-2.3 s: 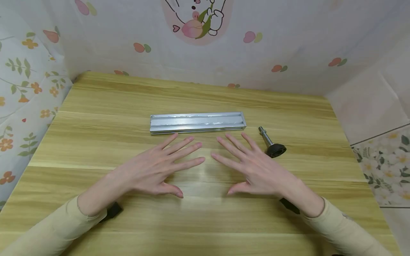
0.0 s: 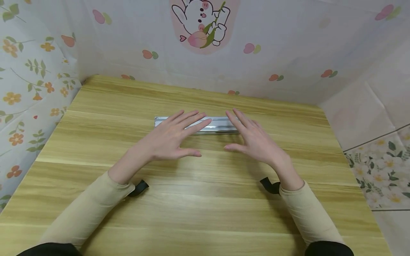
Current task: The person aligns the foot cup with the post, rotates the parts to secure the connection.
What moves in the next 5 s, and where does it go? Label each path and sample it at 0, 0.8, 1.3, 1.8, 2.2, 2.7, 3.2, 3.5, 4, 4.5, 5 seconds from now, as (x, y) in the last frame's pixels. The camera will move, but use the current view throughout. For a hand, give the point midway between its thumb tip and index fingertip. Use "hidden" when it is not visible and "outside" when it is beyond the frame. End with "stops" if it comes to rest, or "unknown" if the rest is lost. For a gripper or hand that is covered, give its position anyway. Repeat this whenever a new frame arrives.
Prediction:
silver aluminum post: (199, 125) (199, 125) (199, 125) (199, 125) (199, 125) (202, 125) (202, 125) (202, 123) (208, 118) (214, 114) (218, 110)
left hand: (208, 138) (203, 119) (194, 117) (190, 120) (189, 123) (187, 126) (187, 127) (187, 125) (189, 122) (191, 119) (193, 118)
right hand: (228, 130) (228, 121) (229, 120) (231, 122) (234, 124) (234, 124) (235, 125) (236, 120) (242, 113) (247, 108) (253, 101)

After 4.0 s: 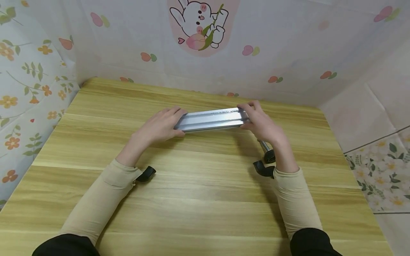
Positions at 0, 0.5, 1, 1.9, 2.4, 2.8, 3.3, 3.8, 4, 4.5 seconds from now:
silver aluminum post: (206, 120) (213, 116) (217, 112) (226, 108) (231, 106) (235, 105) (239, 103) (242, 103) stops
left hand: (188, 124) (189, 121) (192, 120) (199, 123) (203, 122) (206, 119) (210, 118) (213, 120) (215, 122) (216, 124)
right hand: (241, 115) (247, 110) (252, 103) (261, 91) (266, 88) (270, 87) (274, 85) stops

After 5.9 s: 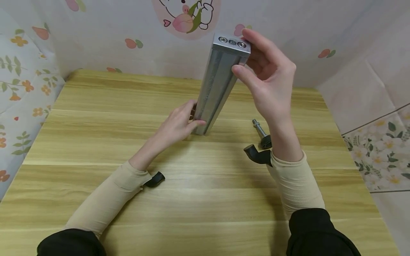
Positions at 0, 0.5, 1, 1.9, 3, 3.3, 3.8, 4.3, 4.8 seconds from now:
left hand: (206, 113) (205, 113) (206, 114) (205, 114) (206, 103) (209, 85) (217, 69) (219, 71) (218, 74)
right hand: (241, 50) (232, 47) (232, 46) (256, 71) (272, 115) (273, 121) (269, 130) (267, 135) (264, 138)

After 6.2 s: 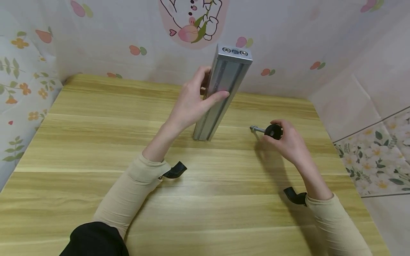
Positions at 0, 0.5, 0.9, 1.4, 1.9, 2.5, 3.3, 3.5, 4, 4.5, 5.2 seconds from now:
silver aluminum post: (220, 94) (219, 94) (220, 95) (220, 96) (219, 97) (219, 97) (219, 101) stops
black foot cup with threaded stem: (270, 131) (270, 123) (278, 110) (293, 79) (296, 62) (311, 39) outside outside outside outside outside
right hand: (271, 130) (273, 117) (282, 102) (297, 65) (300, 44) (314, 18) outside outside outside outside outside

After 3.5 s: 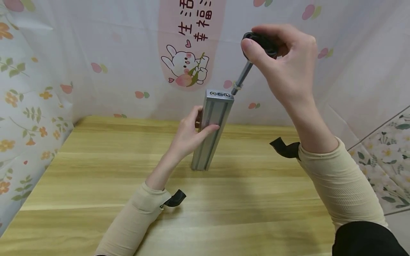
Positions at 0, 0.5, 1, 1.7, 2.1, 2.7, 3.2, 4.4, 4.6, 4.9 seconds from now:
black foot cup with threaded stem: (254, 55) (245, 53) (238, 55) (232, 56) stops
right hand: (252, 38) (241, 36) (233, 37) (229, 38) (234, 36) (233, 39) (235, 37) (239, 42) (236, 44) (242, 42)

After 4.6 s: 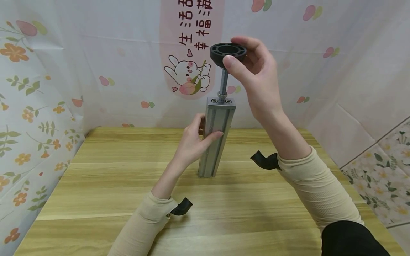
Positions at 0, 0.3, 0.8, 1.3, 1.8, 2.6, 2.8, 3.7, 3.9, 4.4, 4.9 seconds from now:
right hand: (232, 51) (238, 49) (237, 52) (244, 52) (237, 51) (237, 54) (245, 51) (243, 50) (237, 46) (236, 53) (234, 48)

